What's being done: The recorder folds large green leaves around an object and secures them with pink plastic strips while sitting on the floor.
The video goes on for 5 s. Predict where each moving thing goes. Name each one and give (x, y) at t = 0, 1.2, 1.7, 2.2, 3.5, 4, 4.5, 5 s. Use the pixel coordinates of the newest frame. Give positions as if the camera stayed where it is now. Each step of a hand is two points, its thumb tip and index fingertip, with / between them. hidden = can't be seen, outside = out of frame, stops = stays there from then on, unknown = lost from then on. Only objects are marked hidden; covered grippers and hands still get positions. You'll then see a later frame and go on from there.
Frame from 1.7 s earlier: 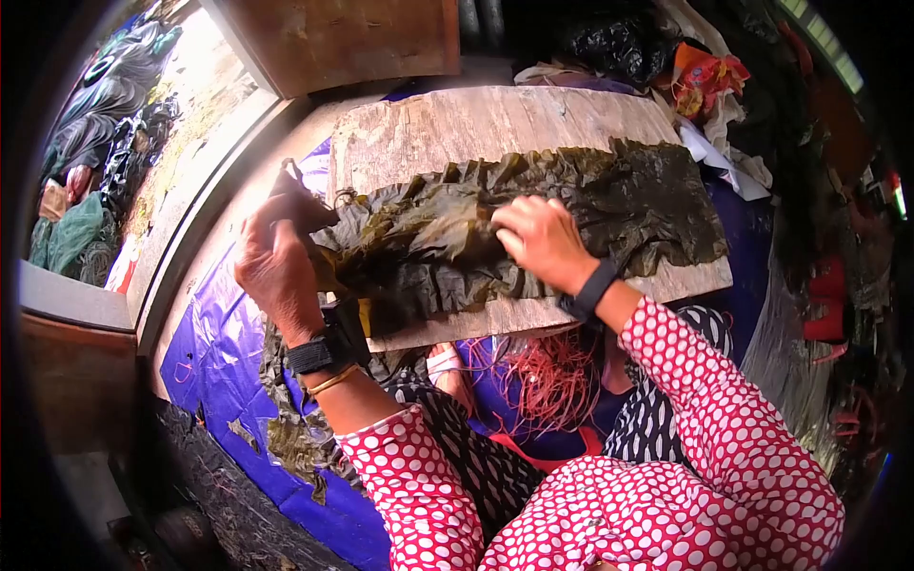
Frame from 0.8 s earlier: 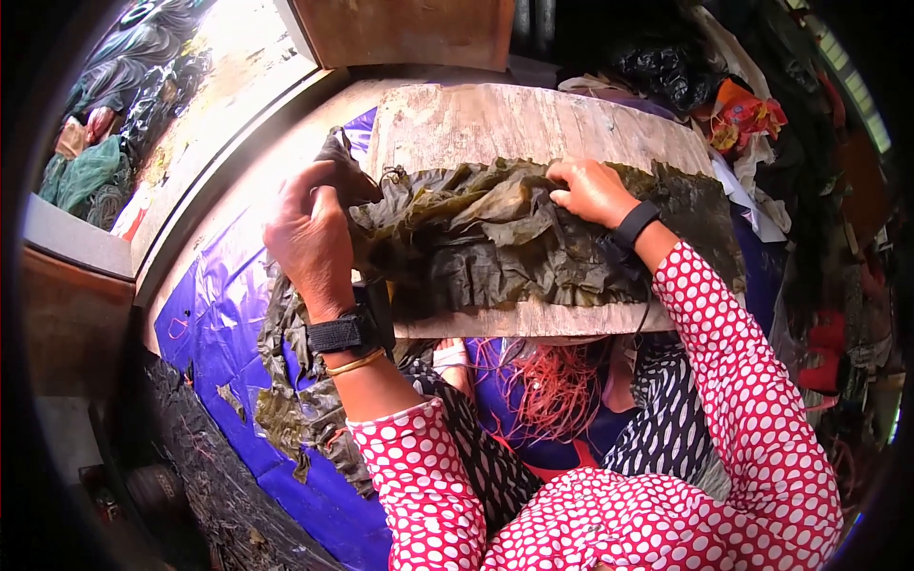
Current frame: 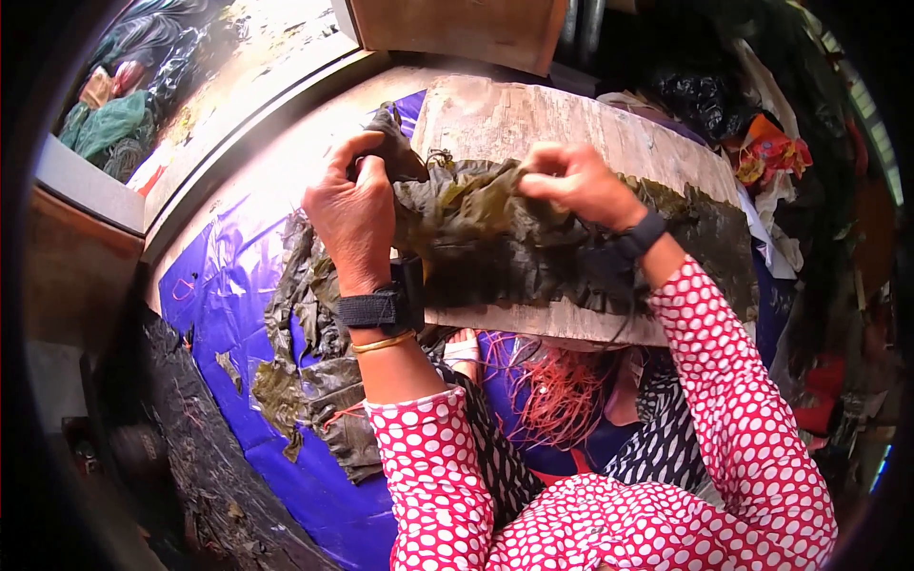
large dark green seaweed leaves: (550, 243) (567, 247) (606, 238) (636, 241) (634, 247) (648, 242) (645, 251) (665, 253)
left hand: (367, 160)/(375, 139) (379, 161)/(386, 139) (405, 149)/(418, 123) (452, 153)/(469, 129) (566, 238)/(583, 218) (579, 212)/(595, 196) (578, 229)/(584, 204) (634, 287)/(646, 266)
right hand: (521, 186)/(530, 188) (521, 144)/(516, 127) (447, 276)/(449, 237) (534, 253)/(538, 232) (664, 293)/(665, 281) (601, 296)/(605, 264) (686, 255)/(686, 247) (708, 302)/(707, 297)

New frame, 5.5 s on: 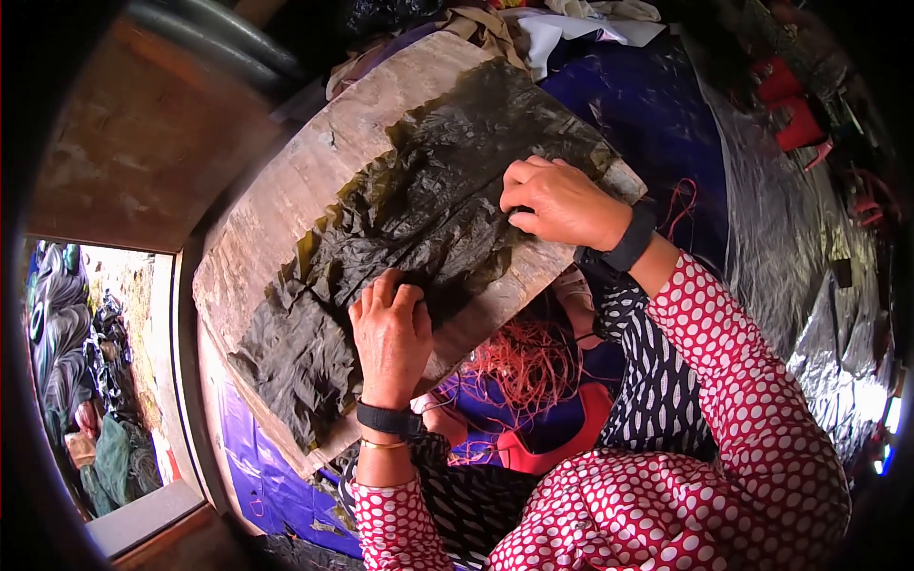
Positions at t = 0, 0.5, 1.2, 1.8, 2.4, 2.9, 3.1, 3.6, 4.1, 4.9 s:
large dark green seaweed leaves: (421, 236) (409, 244) (401, 242) (420, 228) (423, 215) (435, 216) (449, 210) (442, 208) (434, 207) (430, 217)
left hand: (422, 307)/(415, 295) (394, 271)/(385, 256) (409, 298)/(385, 273) (399, 271)/(374, 231) (381, 263)/(351, 229) (385, 153)/(371, 157) (399, 158)/(391, 157) (382, 163)/(383, 153) (416, 175)/(397, 166) (414, 174)/(410, 165)
right hand: (519, 217)/(518, 209) (411, 179)/(405, 174) (406, 184)/(402, 176) (473, 137)/(472, 118) (477, 124)/(473, 106) (496, 133)/(495, 118) (511, 122)/(511, 109) (517, 116)/(520, 112) (497, 84)/(495, 82) (497, 82)/(490, 80)

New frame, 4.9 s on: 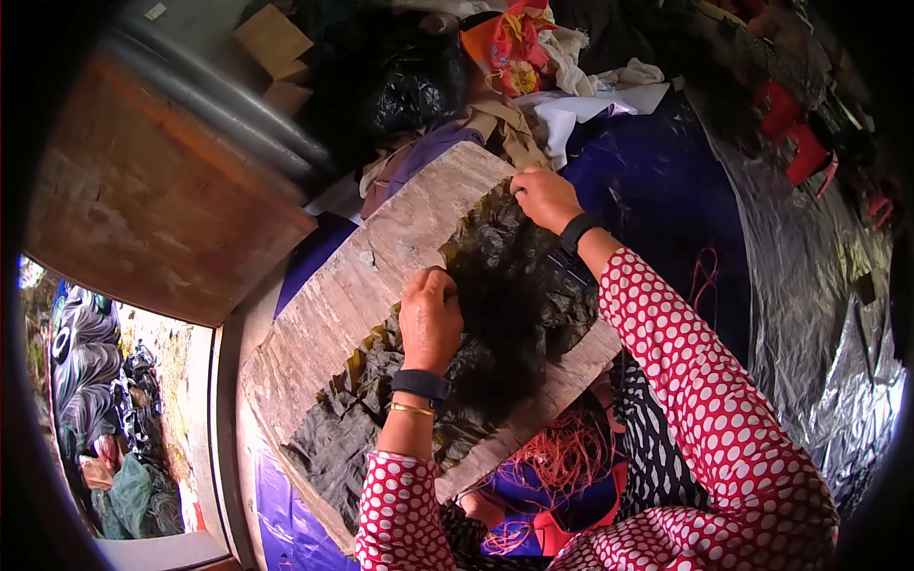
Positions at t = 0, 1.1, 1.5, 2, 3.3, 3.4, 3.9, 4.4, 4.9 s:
left hand: (452, 295)/(448, 288) (452, 311)/(453, 286) (457, 317)/(455, 306) (473, 332)/(478, 322) (419, 280)/(411, 284) (418, 285)/(409, 289) (417, 278)/(409, 274) (461, 274)/(455, 265) (430, 258)/(420, 252)
right hand: (522, 192)/(515, 190) (533, 200)/(533, 187) (555, 199)/(547, 184) (565, 200)/(559, 193) (548, 190)/(540, 186) (547, 189)/(539, 186) (562, 193)/(554, 196) (570, 205)/(558, 213) (528, 184)/(525, 162)

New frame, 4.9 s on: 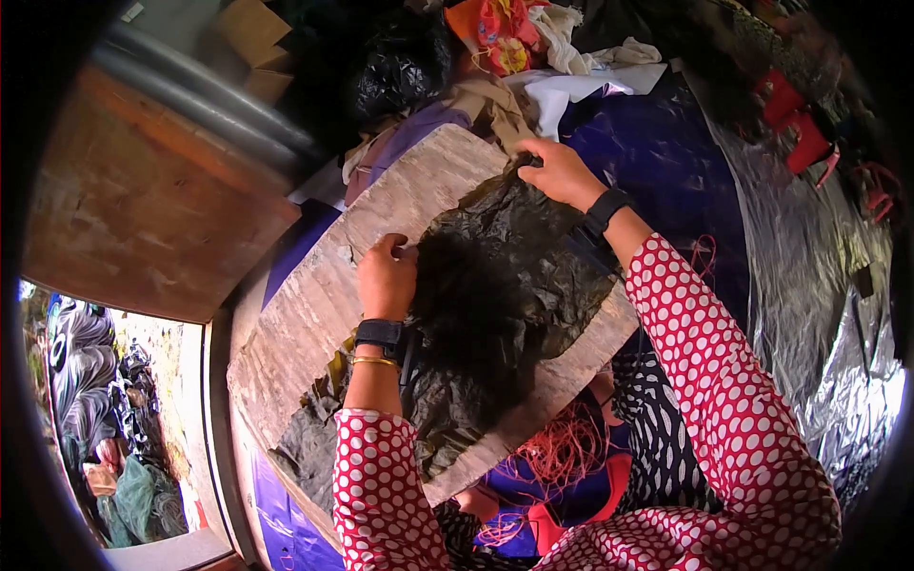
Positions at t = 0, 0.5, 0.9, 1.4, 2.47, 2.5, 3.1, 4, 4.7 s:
large dark green seaweed leaves: (460, 321) (462, 328) (493, 319) (496, 303) (447, 343) (439, 349) (441, 355) (451, 349) (445, 359)
left hand: (413, 249)/(404, 243) (412, 279)/(405, 277) (500, 238)/(500, 218) (518, 174)/(498, 169) (493, 466)/(489, 448) (493, 468)/(487, 454) (436, 418)/(429, 403) (465, 404)/(460, 385) (454, 394)/(436, 370)
right hand: (519, 168)/(516, 144) (548, 160)/(543, 157) (610, 242)/(616, 232) (601, 264)/(605, 264) (523, 334)/(515, 326) (522, 340)/(516, 332) (530, 334)/(528, 323) (557, 262)/(554, 254) (533, 292)/(534, 280)

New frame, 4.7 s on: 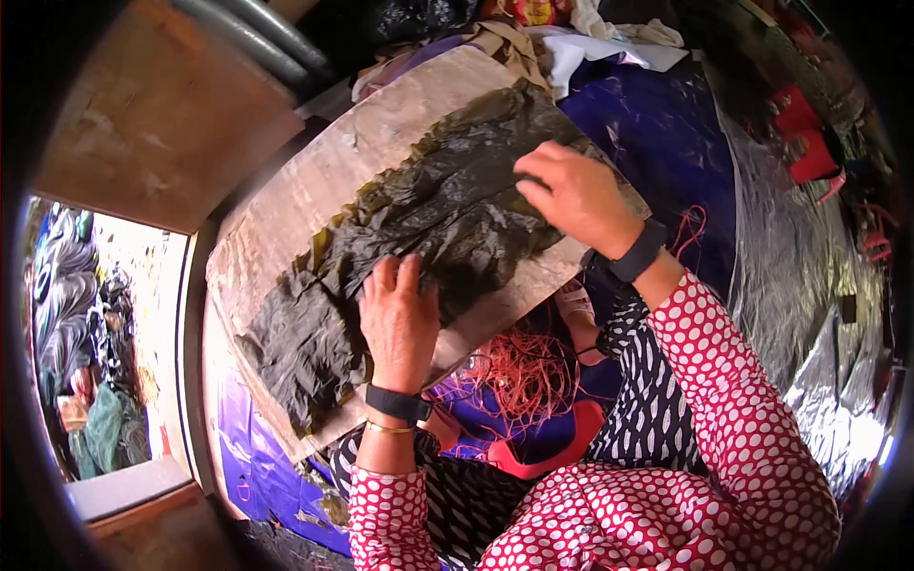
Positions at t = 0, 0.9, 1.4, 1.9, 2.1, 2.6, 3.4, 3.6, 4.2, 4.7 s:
large dark green seaweed leaves: (426, 246) (386, 279) (383, 271) (382, 279) (385, 289) (384, 291) (424, 238) (422, 237) (413, 250) (406, 260)
left hand: (429, 289)/(414, 259) (434, 324)/(415, 287) (437, 327)/(417, 290) (439, 330)/(419, 294) (442, 330)/(422, 296) (260, 374)/(245, 365) (278, 368)/(271, 369) (274, 379)/(273, 386) stops
right hand: (526, 186)/(529, 176) (404, 224)/(387, 215) (380, 196)/(371, 186) (381, 219)/(379, 210) (387, 226)/(381, 214) (398, 270)/(380, 259) (608, 118)/(611, 126) (573, 115)/(582, 129) (580, 117)/(588, 120) (571, 107)/(579, 104)

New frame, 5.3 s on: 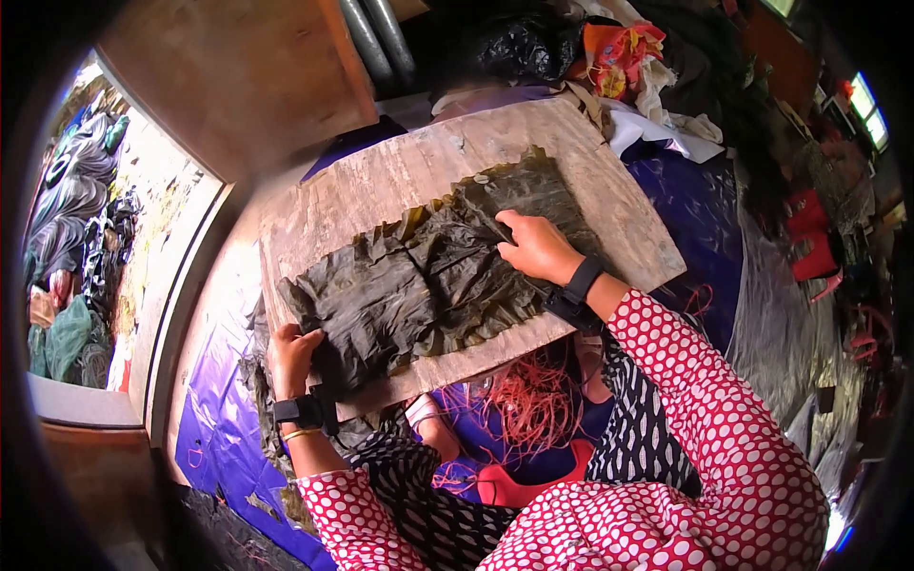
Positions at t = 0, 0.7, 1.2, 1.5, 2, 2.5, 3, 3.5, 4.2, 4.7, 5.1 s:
large dark green seaweed leaves: (450, 271) (448, 279) (446, 276) (446, 276) (443, 280) (447, 273) (479, 270) (477, 269) (472, 273) stops
left hand: (316, 334)/(306, 347) (316, 331)/(305, 342) (315, 331)/(305, 340) (312, 332)/(303, 342) (301, 324)/(305, 334) (312, 333)/(309, 335) (335, 317)/(328, 324) (344, 319)/(335, 329) stops
right hand: (504, 243)/(504, 218) (523, 282)/(525, 251) (514, 292)/(510, 273) (556, 208)/(554, 207) (570, 205)/(579, 209) (568, 207)/(580, 208) (589, 206)/(601, 194) (538, 232)/(547, 232) (503, 245)/(510, 239) (495, 242)/(501, 239) (492, 251)/(500, 249)

